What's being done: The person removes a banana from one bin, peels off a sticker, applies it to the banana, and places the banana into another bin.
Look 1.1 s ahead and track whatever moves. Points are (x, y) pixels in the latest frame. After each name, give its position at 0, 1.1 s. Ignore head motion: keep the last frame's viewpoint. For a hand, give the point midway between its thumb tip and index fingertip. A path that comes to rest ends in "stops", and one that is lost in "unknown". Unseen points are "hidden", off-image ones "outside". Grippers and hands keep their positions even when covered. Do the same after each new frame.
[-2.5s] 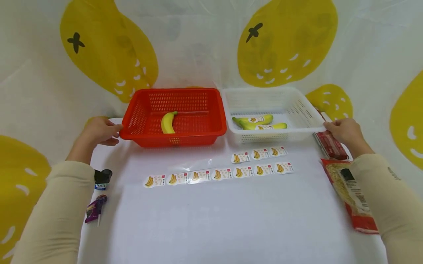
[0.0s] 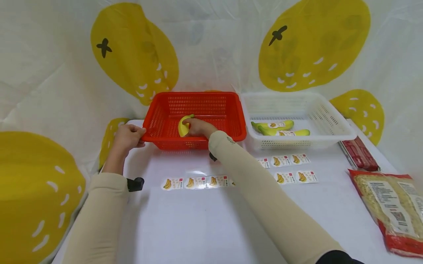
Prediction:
yellow banana: (183, 126) (178, 108)
right hand: (187, 129) (183, 107)

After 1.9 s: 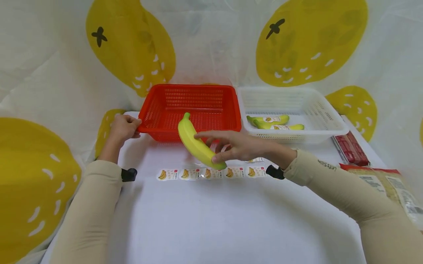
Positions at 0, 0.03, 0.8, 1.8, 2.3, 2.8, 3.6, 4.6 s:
yellow banana: (196, 146) (197, 148) (225, 190) stops
left hand: (144, 121) (144, 121) (144, 122) (191, 120) (242, 154) (242, 156) (238, 157) (236, 155)
right hand: (207, 149) (209, 152) (236, 192) (236, 194) (236, 194) (237, 194) (237, 194) (254, 150)

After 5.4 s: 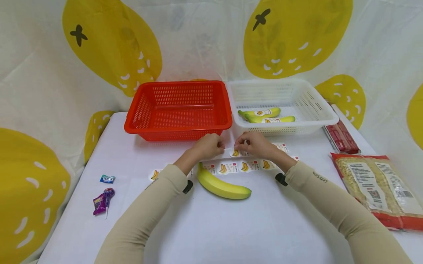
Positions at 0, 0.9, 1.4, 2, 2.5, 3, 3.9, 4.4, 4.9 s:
white banana sticker: (239, 153) (237, 150) (237, 149) (235, 151) (229, 154) (227, 156) (217, 179) stops
left hand: (227, 152) (223, 151) (233, 149) (232, 154) (226, 156) (223, 158) (214, 176) (215, 176) (215, 180)
right hand: (240, 149) (241, 148) (241, 148) (238, 150) (243, 155) (240, 160) (231, 187) stops

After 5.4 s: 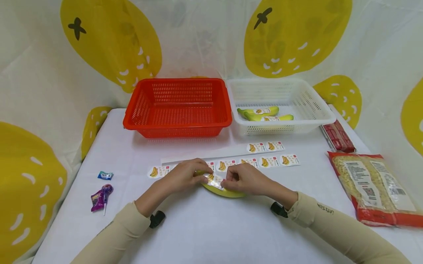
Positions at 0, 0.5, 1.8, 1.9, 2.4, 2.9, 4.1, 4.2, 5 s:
yellow banana: (219, 188) (218, 187) (223, 186) (223, 186) (223, 186) (223, 185) (230, 166) (232, 159) (248, 129)
white banana sticker: (215, 180) (214, 180) (218, 180) (218, 181) (218, 180) (218, 180) (222, 161) (224, 155) (244, 126)
left hand: (215, 179) (215, 179) (215, 178) (215, 178) (215, 178) (215, 177) (218, 161) (222, 154) (239, 126)
right hand: (231, 187) (226, 186) (246, 168) (272, 141) (349, 113) (339, 120) unknown

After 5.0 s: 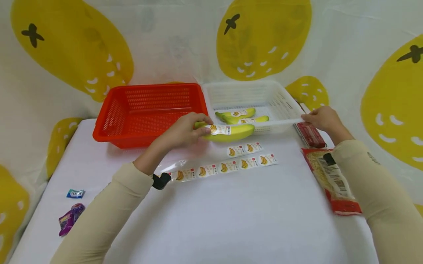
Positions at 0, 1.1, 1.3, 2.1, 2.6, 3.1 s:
yellow banana: (224, 133) (248, 117) (247, 114) stops
white banana sticker: (220, 130) (247, 114) (244, 111) (244, 110) (246, 113) hidden
left hand: (216, 129) (242, 113) stops

